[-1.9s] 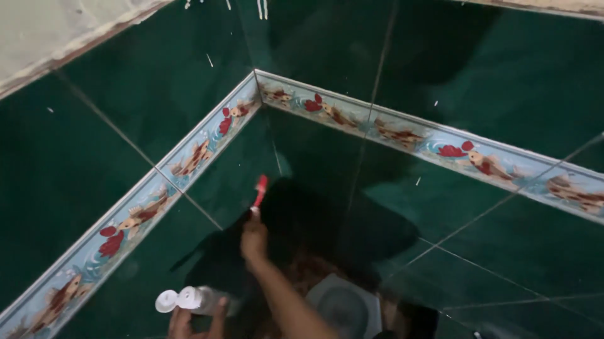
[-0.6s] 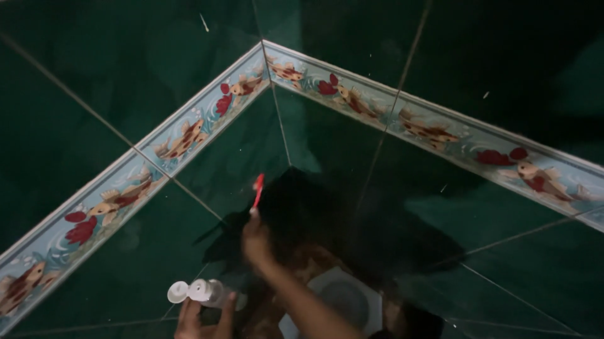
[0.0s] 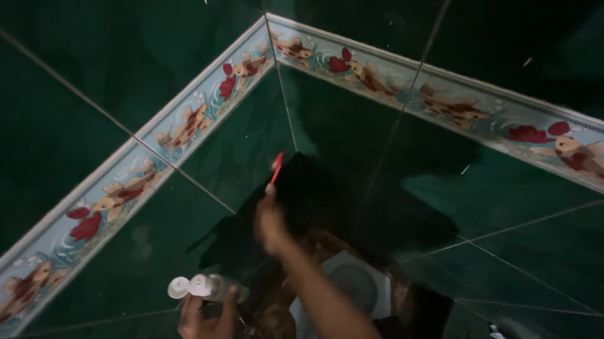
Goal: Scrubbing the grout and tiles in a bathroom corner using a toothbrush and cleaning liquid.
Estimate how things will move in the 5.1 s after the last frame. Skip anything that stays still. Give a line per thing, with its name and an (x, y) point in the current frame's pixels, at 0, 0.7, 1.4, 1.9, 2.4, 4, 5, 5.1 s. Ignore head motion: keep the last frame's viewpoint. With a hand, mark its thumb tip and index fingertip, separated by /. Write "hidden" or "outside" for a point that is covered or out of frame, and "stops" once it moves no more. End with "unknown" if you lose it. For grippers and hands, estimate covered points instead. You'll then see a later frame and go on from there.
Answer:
red toothbrush: (271, 186) (254, 205) (262, 196) (262, 209) (258, 202) (288, 168) (262, 203) (247, 238)
small clear bottle with white flip cap: (219, 289) (223, 286) (220, 290) (208, 291) (207, 281) (215, 269) (215, 286) (216, 299)
left hand: (231, 291)/(210, 280) (236, 289)/(213, 276) (229, 296)/(214, 285) (223, 295)/(201, 279) (221, 285)/(197, 273) (221, 295)/(208, 279) (227, 281)/(204, 272) (225, 283)/(202, 272)
right hand: (268, 195)/(262, 218) (256, 213)/(250, 241) (258, 217)/(256, 218) (264, 211)/(255, 234) (259, 215)/(249, 236) (285, 178)/(274, 207) (261, 209)/(256, 221) (262, 207)/(257, 221)

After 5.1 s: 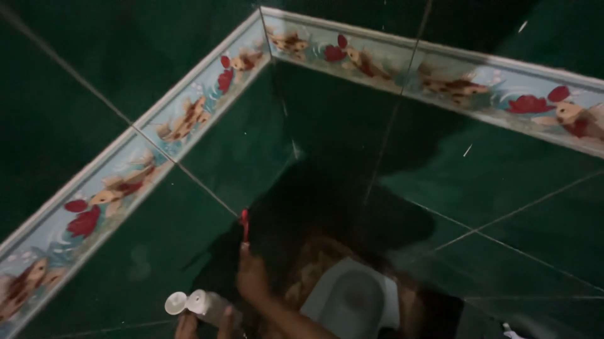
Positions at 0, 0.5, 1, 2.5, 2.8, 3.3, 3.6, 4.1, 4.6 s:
red toothbrush: (245, 243) (266, 203) (226, 202) (204, 281) (267, 265) (308, 279) (317, 273) (301, 249) (328, 224)
small clear bottle with white flip cap: (215, 310) (188, 315) outside outside outside (232, 338) (243, 321) (251, 289) (263, 255)
left hand: (224, 293)/(198, 282) (203, 316)/(172, 307) outside/(134, 335) outside outside (245, 337)/(224, 322) (253, 315)/(237, 304) (261, 290)/(246, 274) (271, 257)/(260, 246)
right hand: (259, 210)/(255, 224) (260, 215)/(257, 242) (218, 211)/(225, 218) (199, 289)/(202, 307) (266, 262)/(263, 289) (303, 294)/(299, 298) (313, 289)/(316, 289) (299, 271)/(310, 268) (328, 245)/(334, 246)

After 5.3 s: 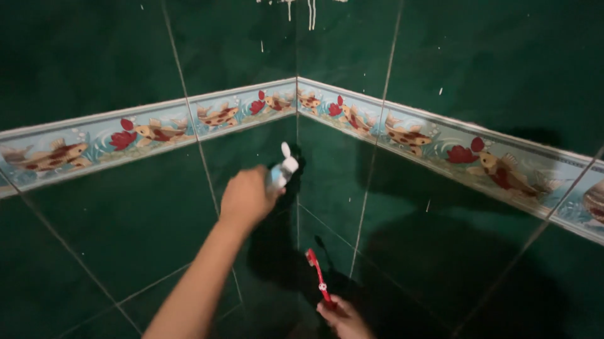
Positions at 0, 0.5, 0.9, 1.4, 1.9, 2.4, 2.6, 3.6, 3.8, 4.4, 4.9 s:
red toothbrush: (322, 284) (322, 267) (322, 270) (313, 274) (308, 277) (303, 278) (323, 271) (338, 146) (338, 213) (342, 145) (338, 178)
small clear bottle with white flip cap: (277, 176) (286, 146) (289, 148) (292, 158) (312, 177) (301, 177) (284, 207) (277, 268) (275, 273) (279, 283) (285, 284)
left hand: (281, 192)/(264, 181) (287, 162)/(274, 147) (277, 155)/(278, 145) (278, 167)/(281, 153) (298, 182)/(304, 173) (298, 191)/(288, 178) (297, 212)/(280, 212) (284, 269)/(273, 274) (284, 270)/(273, 273) (287, 283)/(280, 284) (289, 281)/(282, 279)
right hand: (320, 307)/(321, 304) (319, 287)/(318, 282) (318, 292)/(318, 291) (311, 296)/(309, 295) (306, 298)/(304, 299) (300, 299)/(300, 302) (328, 287)/(319, 285) (346, 184)/(339, 155) (350, 231)/(342, 213) (344, 171)/(345, 152) (337, 189)/(346, 189)

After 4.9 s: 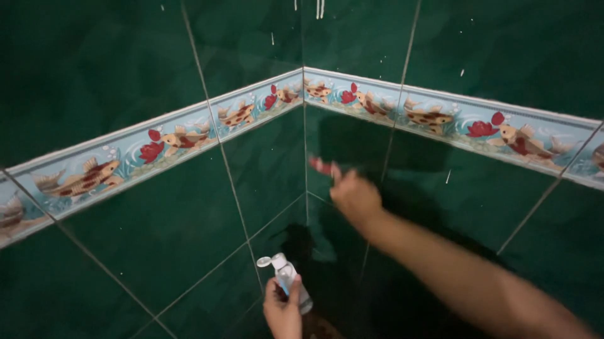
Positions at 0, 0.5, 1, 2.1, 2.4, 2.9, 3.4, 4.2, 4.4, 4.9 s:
red toothbrush: (332, 171) (335, 240) (322, 198) (331, 239) (342, 271) (329, 285) (331, 286) (348, 218) (344, 207) (341, 180)
small clear bottle with white flip cap: (291, 282) (281, 303) (274, 303) (289, 290) (305, 270) (298, 256) (305, 258) (297, 304) (299, 302) (283, 295)
left hand: (294, 279)/(287, 278) (288, 300)/(278, 297) (282, 300)/(273, 299) (297, 287)/(288, 288) (310, 281)/(299, 265) (289, 260)/(290, 255) (294, 260)/(298, 254) (306, 309)/(295, 306) (308, 308)/(297, 305) (294, 298)/(287, 295)
right hand: (333, 182)/(340, 181) (344, 254)/(340, 257) (332, 212)/(336, 220) (341, 245)/(341, 246) (355, 284)/(351, 288) (345, 295)/(342, 301) (346, 297)/(342, 302) (372, 240)/(355, 217) (364, 223)/(348, 206) (361, 200)/(348, 181)

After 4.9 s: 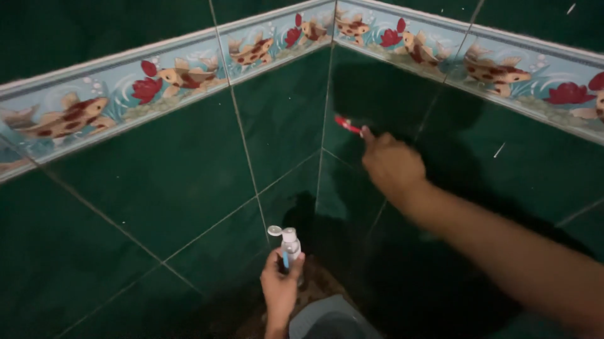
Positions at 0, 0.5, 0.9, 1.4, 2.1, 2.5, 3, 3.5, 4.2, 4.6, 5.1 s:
red toothbrush: (361, 132) (364, 155) (359, 151) (354, 145) (366, 131) (360, 64) (347, 131) (351, 185) (338, 222) (326, 221) (330, 207)
small clear bottle with white flip cap: (292, 252) (293, 251) (286, 250) (303, 249) (295, 249) (299, 245) (300, 250) (314, 250) (362, 239) (346, 229) (380, 229)
left hand: (302, 256)/(295, 253) (300, 253)/(294, 252) (298, 252)/(291, 250) (309, 252)/(302, 249) (305, 249)/(298, 244) (308, 247)/(301, 242) (309, 251)/(299, 245) (322, 250)/(314, 241) (363, 234)/(363, 224) (351, 225)/(350, 220) (332, 217)/(328, 217)
right hand: (382, 155)/(369, 133) (384, 181)/(366, 162) (380, 168)/(360, 148) (377, 167)/(361, 146) (384, 162)/(366, 140) (375, 106)/(364, 74) (365, 144)/(353, 121) (363, 197)/(355, 194) (360, 241)/(350, 232) (355, 235)/(349, 228) (383, 224)/(374, 221)

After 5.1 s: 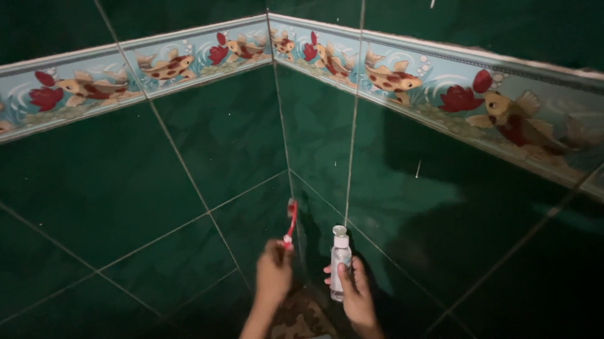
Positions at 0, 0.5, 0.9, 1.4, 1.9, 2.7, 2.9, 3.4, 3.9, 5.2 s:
red toothbrush: (288, 237) (297, 196) (312, 201) (308, 201) (307, 192) (310, 196) (307, 181) (316, 210) (310, 196) (299, 143)
small clear bottle with white flip cap: (341, 268) (343, 270) (346, 269) (344, 267) (351, 264) (347, 263) (350, 261) (353, 265) (351, 256) (341, 265)
left hand: (288, 249)/(285, 248) (293, 195)/(303, 204) (312, 198)/(318, 213) (308, 195)/(311, 203) (311, 192)/(316, 209) (314, 194)/(315, 206) (312, 183)/(315, 195) (317, 205)/(320, 218) (314, 195)/(319, 214) (305, 148)/(307, 163)
right hand: (343, 264)/(336, 259) (344, 266)/(340, 259) (347, 268)/(342, 263) (348, 270)/(348, 257) (351, 268)/(351, 258) (349, 263)/(346, 253) (352, 265)/(349, 256) (353, 263)/(350, 255) (352, 261)/(350, 251) (342, 266)/(341, 257)

